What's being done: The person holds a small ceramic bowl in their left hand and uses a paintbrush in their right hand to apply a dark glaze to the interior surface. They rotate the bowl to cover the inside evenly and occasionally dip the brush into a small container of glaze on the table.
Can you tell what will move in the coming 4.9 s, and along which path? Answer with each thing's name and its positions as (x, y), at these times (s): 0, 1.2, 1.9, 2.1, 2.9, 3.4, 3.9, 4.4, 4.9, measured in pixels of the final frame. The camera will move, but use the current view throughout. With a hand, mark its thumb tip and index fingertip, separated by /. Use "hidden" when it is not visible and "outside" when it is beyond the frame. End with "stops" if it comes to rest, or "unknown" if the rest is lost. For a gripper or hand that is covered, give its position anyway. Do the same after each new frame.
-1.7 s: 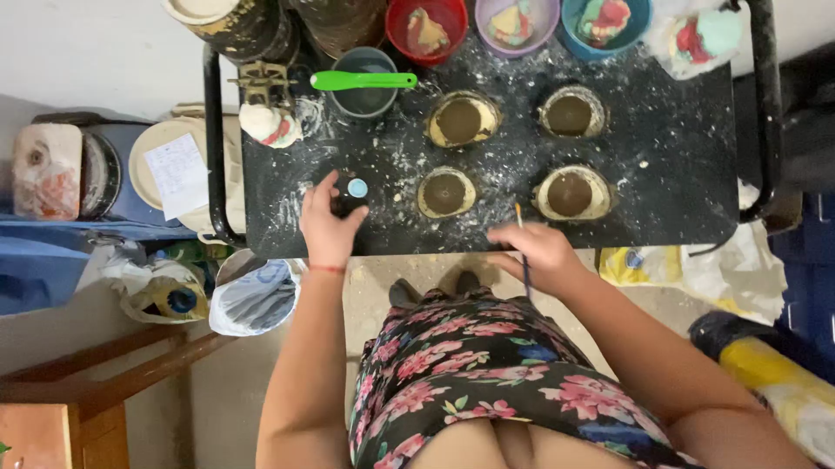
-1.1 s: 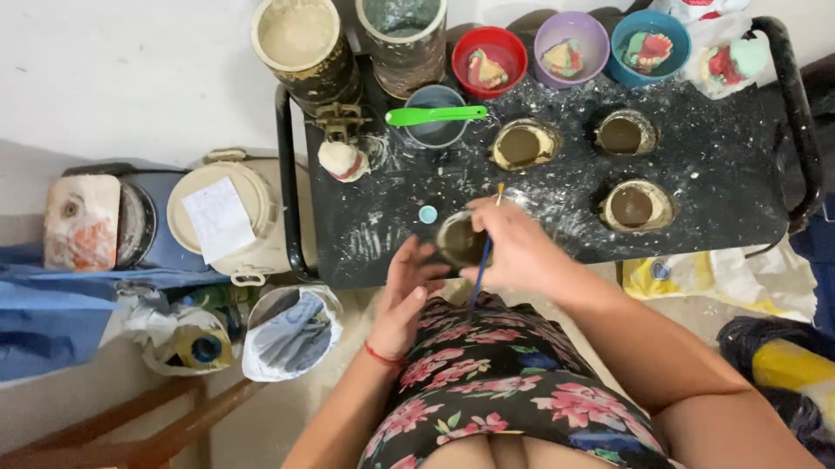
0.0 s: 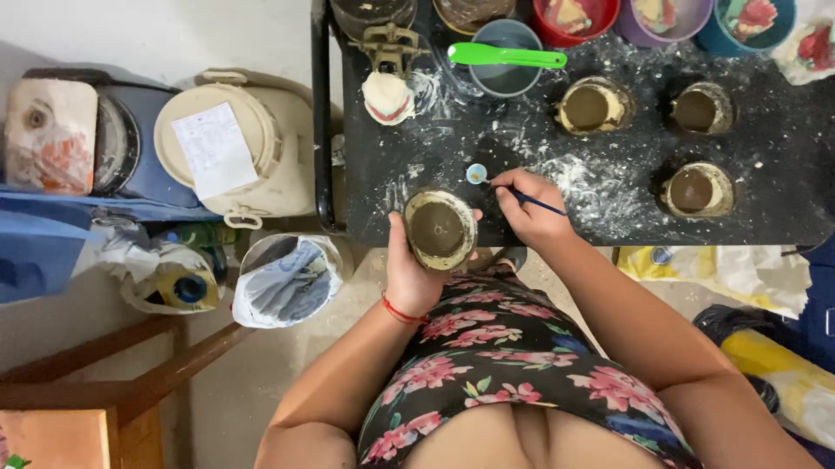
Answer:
blue-handled paintbrush: (524, 197) (514, 270) (516, 299) (507, 309) (519, 192) (500, 278) (505, 253) (493, 267) (492, 297)
small oval brass-colored bowl: (440, 229) (447, 250) (445, 252) (447, 248) (428, 248) (440, 252) (439, 246) (438, 248) (440, 255)
left hand: (394, 206)/(450, 202) (407, 223)/(444, 221) (411, 221)/(451, 216) (411, 220)/(449, 213) (393, 210)/(434, 219) (412, 217)/(451, 223) (406, 221)/(437, 208) (405, 218)/(439, 209) (404, 215)/(440, 226)
right hand: (500, 188)/(495, 184) (460, 273)/(460, 270) (479, 284)/(476, 291) (473, 297)/(470, 293) (497, 185)/(494, 180) (467, 260)/(467, 268) (475, 254)/(479, 267) (446, 264)/(442, 273) (447, 290)/(433, 284)

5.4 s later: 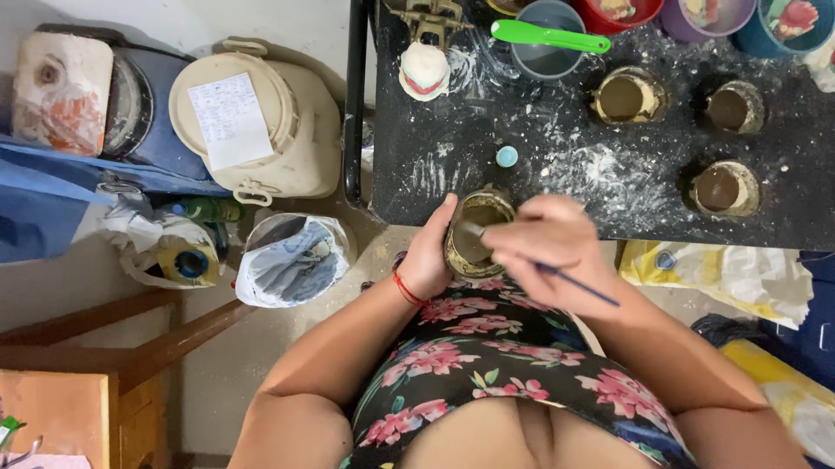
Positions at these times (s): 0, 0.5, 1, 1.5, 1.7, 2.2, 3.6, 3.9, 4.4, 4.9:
blue-handled paintbrush: (543, 266) (552, 255) (555, 258) (563, 173) (553, 171) (614, 172) (540, 262) (583, 172) (559, 168) (562, 224)
small oval brass-colored bowl: (480, 234) (479, 234) (483, 240) (464, 217) (462, 215) (462, 214) (476, 218) (458, 205) (454, 196) (468, 197)
left hand: (450, 194)/(486, 208) (458, 195)/(488, 209) (479, 194)/(503, 206) (429, 176)/(471, 196) (428, 182)/(459, 187) (435, 188)/(457, 175) (447, 202)/(466, 173) (429, 192)/(437, 162) (449, 220)/(436, 154) (484, 233)/(449, 153)
right hand: (503, 255)/(482, 244) (510, 259)/(514, 267) (500, 259)/(488, 266) (539, 167)/(537, 160) (532, 162)/(526, 157) (578, 158)/(559, 164) (506, 249)/(503, 253) (562, 158)/(549, 158) (539, 160)/(533, 153) (523, 210)/(511, 213)

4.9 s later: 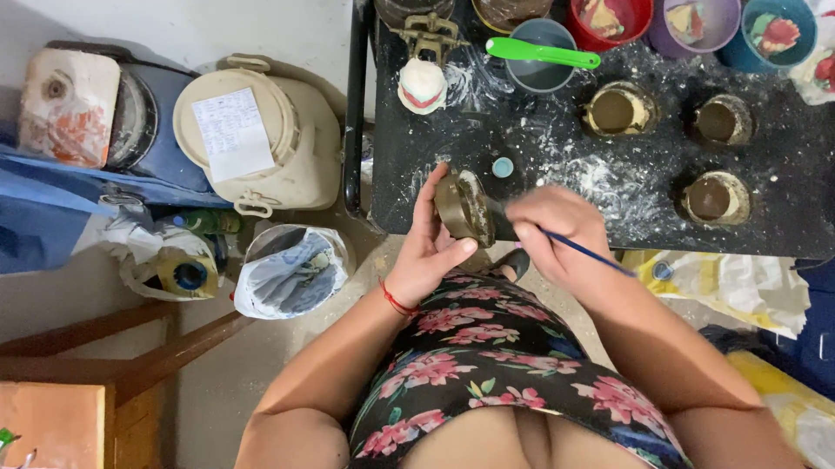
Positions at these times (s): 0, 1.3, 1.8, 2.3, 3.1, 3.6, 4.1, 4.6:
blue-handled paintbrush: (555, 236) (543, 207) (523, 246) (561, 184) (582, 203) (541, 232) (544, 246) (549, 246)
small oval brass-colored bowl: (465, 210) (464, 221) (476, 261) (459, 223) (465, 231) stops
left hand: (480, 244)/(445, 167) (484, 261)/(450, 186) (423, 238)/(478, 257) (435, 234)/(451, 212) (450, 250)/(455, 200) (465, 249)/(461, 207) (473, 256)/(453, 188) (482, 265)/(453, 187)
right hand: (517, 222)/(506, 225) (512, 237)/(513, 206) (502, 279)/(510, 260) (536, 178)/(527, 164) (539, 196)/(524, 197) (503, 232)/(507, 243) (510, 246)/(511, 252) (507, 238)/(504, 244)

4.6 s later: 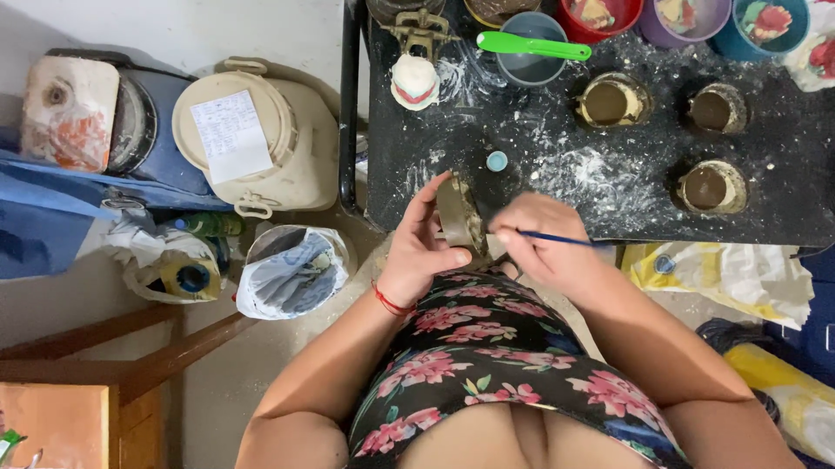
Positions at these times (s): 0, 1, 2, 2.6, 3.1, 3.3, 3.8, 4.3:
blue-handled paintbrush: (541, 236) (520, 222) (544, 168) (550, 202) (538, 215) (542, 214) (538, 228) (544, 244)
left hand: (476, 257)/(446, 180) (475, 267)/(439, 176) (410, 200)/(448, 206) (418, 197)/(456, 196) (426, 199)/(450, 194) (428, 203)/(448, 193) (451, 232)/(440, 178) (463, 249)/(440, 174)
right hand: (500, 229)/(497, 236) (469, 265)/(490, 195) (522, 161)/(518, 161) (519, 190)/(506, 197) (504, 210)/(504, 225) (502, 211)/(507, 228) (504, 223)/(504, 238) (507, 236)/(506, 249)

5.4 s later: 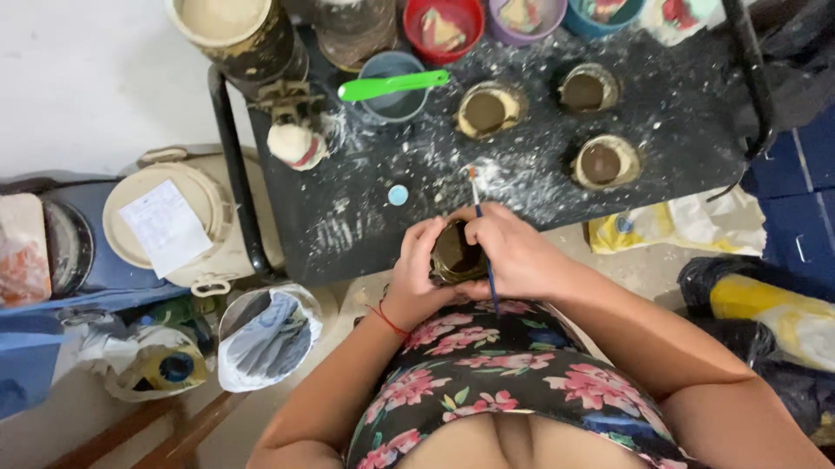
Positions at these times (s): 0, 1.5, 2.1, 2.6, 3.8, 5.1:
blue-handled paintbrush: (484, 242) (516, 219) (441, 212) (423, 220) (411, 309) (432, 226)
small oval brass-colored bowl: (458, 251) (514, 170) stops
small oval brass-colored bowl: (607, 163) (481, 236) (357, 278) (358, 278) (387, 281) (374, 278)
left hand: (473, 288)/(436, 219) (475, 270)/(459, 194) (289, 266)/(359, 242) (304, 259)/(361, 251) (340, 267)/(382, 256) (325, 266)/(359, 252)
right hand: (458, 288)/(470, 241) (488, 289)/(500, 217) (424, 214)/(417, 208) (406, 212)/(398, 208) (385, 311)/(376, 313) (415, 221)/(405, 217)

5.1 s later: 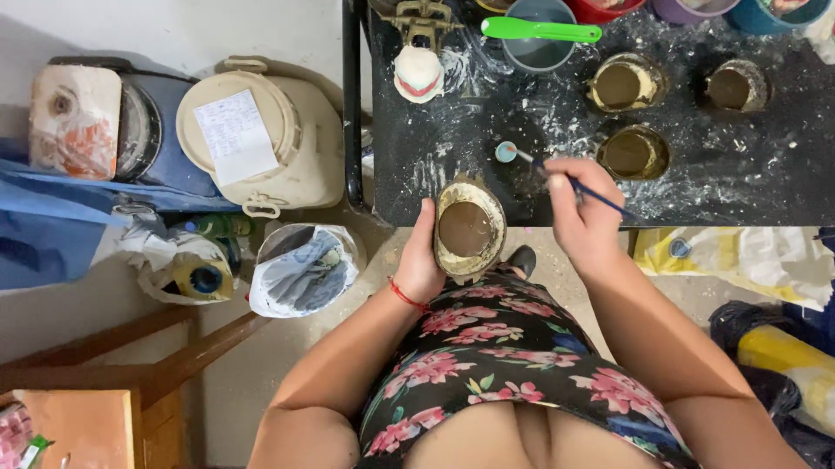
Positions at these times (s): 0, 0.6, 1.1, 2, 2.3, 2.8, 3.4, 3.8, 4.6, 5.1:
blue-handled paintbrush: (571, 182) (546, 262) (564, 276) (564, 262) (553, 247) (564, 196) (584, 175) (518, 247) (555, 267) (531, 259)
small oval brass-colored bowl: (468, 229) (480, 242) (485, 244) (476, 235) (476, 235) (463, 226) (457, 217) (466, 230) (472, 230) (475, 230)
left hand: (431, 202)/(462, 198) (458, 207)/(489, 207) (455, 212)/(484, 211) (440, 205)/(466, 205) (446, 206)/(473, 208) (443, 182)/(463, 185) (424, 187)/(454, 179) (442, 190)/(478, 189) (448, 187)/(488, 196) (454, 200)/(481, 205)
right hand: (553, 173)/(542, 168) (519, 245)/(508, 240) (540, 265)/(532, 276) (533, 254)/(525, 260) (526, 242)/(520, 248) (554, 186)/(540, 196) (555, 173)/(545, 173) (487, 237)/(472, 234) (508, 263)/(498, 268) (489, 266)/(487, 276)

